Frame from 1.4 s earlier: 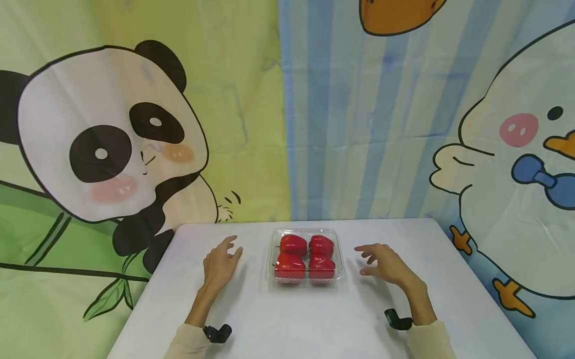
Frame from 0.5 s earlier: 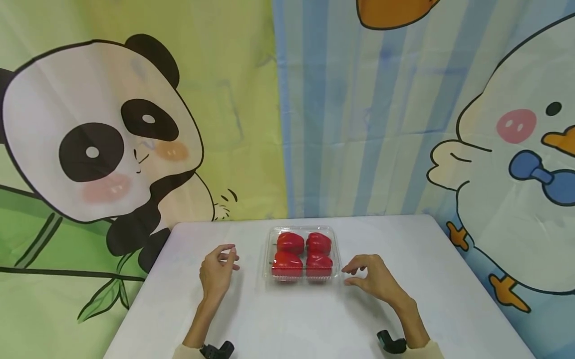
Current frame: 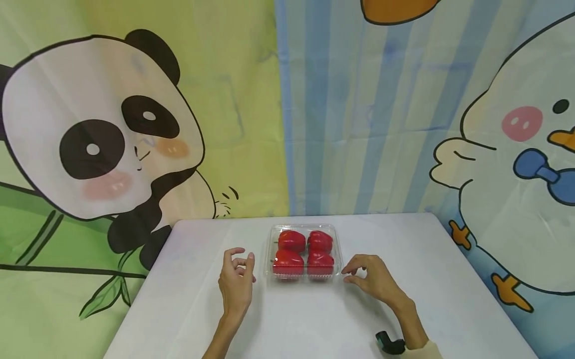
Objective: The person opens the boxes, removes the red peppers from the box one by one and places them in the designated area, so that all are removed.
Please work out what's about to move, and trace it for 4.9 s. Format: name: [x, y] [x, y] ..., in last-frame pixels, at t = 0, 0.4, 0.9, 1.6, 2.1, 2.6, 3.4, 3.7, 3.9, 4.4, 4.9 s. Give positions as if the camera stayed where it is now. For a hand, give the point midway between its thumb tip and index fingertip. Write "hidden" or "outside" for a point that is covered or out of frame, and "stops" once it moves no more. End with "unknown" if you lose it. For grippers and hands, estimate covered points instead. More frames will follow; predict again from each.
left hand: [246, 253] [297, 287] [334, 290] [339, 281] stops

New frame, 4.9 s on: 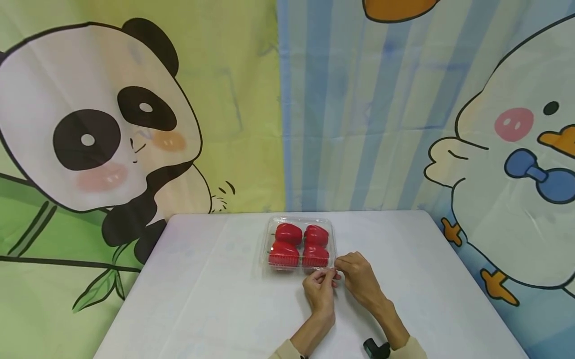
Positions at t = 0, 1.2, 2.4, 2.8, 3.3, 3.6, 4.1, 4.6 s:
clear plastic box lid: [300, 241] [301, 241] [302, 218] [304, 207] [300, 206] [299, 208] [297, 211] [297, 218]
left hand: [334, 272] [335, 270] [336, 273] [335, 273] [335, 282] [336, 291] [336, 302] [338, 308]
right hand: [336, 268] [340, 267] [337, 231] [338, 215] [337, 196] [335, 191] [330, 203] [327, 214]

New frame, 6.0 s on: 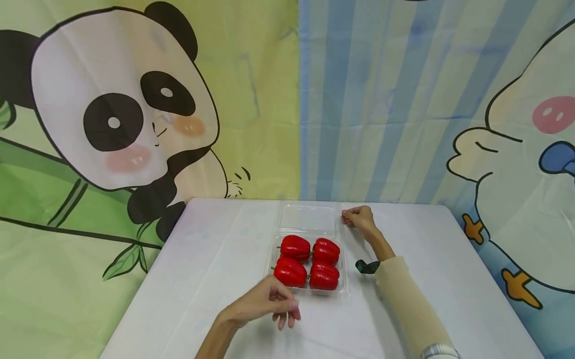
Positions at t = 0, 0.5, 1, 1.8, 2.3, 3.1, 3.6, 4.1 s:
left hand: [296, 312] [252, 260] [261, 264] [265, 268] stops
right hand: [342, 213] [349, 213] [353, 217] [356, 224] [359, 227] [343, 243] [337, 253] [333, 261]

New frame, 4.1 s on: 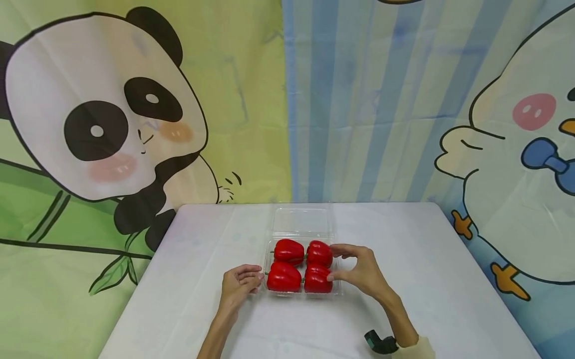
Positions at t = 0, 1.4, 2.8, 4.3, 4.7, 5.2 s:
right hand: [326, 263] [318, 278] [316, 278] [316, 274] stops

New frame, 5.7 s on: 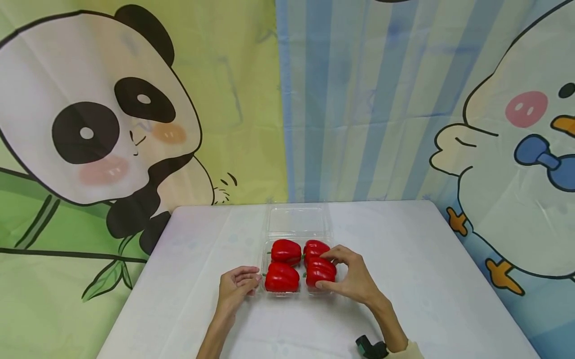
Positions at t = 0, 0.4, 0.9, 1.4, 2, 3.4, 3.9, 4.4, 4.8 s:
red bell pepper: [321, 272] [321, 271] [322, 271] [323, 269] [323, 268] [326, 267] [327, 262] [332, 258] [337, 256]
right hand: [315, 271] [315, 271] [316, 270] [318, 267] [318, 267] [321, 265] [323, 260] [328, 257] [332, 255]

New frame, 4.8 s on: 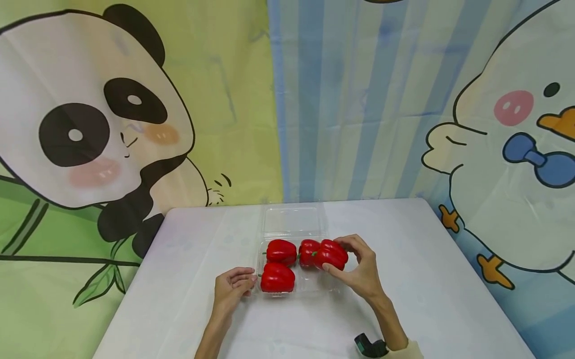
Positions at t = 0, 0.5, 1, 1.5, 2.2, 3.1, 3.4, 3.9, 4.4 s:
red bell pepper: [332, 255] [336, 251] [337, 247] [338, 243] [341, 237] [349, 233] [351, 232] [353, 227] [353, 218]
right hand: [327, 254] [331, 250] [333, 245] [334, 241] [339, 235] [349, 230] [351, 230] [353, 224] [354, 216]

